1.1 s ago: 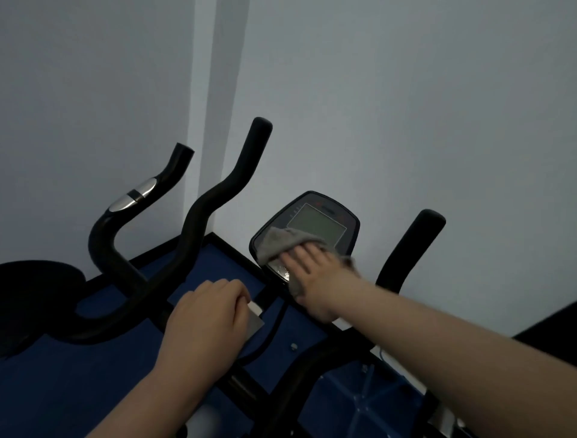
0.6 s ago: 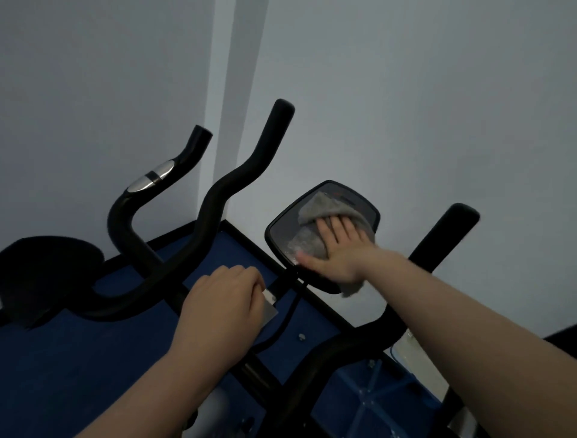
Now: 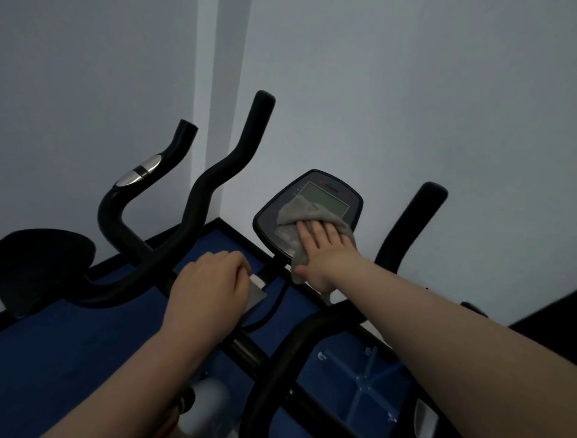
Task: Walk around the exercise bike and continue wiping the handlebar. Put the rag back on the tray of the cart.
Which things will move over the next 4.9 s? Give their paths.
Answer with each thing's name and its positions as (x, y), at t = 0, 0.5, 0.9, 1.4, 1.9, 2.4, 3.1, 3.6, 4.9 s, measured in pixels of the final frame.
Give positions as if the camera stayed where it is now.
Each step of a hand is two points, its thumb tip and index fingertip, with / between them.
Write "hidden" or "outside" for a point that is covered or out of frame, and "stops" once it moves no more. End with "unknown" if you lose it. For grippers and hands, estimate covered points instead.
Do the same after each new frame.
gray cleaning rag: (311, 228) (294, 199) (296, 196) (235, 285) (210, 317) (255, 364) outside outside (444, 353)
left hand: (240, 264)/(248, 270) (235, 263)/(242, 269) (217, 260)/(233, 258) (174, 334)/(182, 322) (167, 375)/(151, 357) outside/(237, 426) outside outside (442, 354)/(438, 350)
right hand: (295, 263)/(300, 216) (262, 213)/(273, 180) (268, 210)/(275, 178) (208, 292)/(210, 269) (213, 360)/(176, 316) (277, 422)/(245, 399) outside outside (439, 359)/(435, 354)

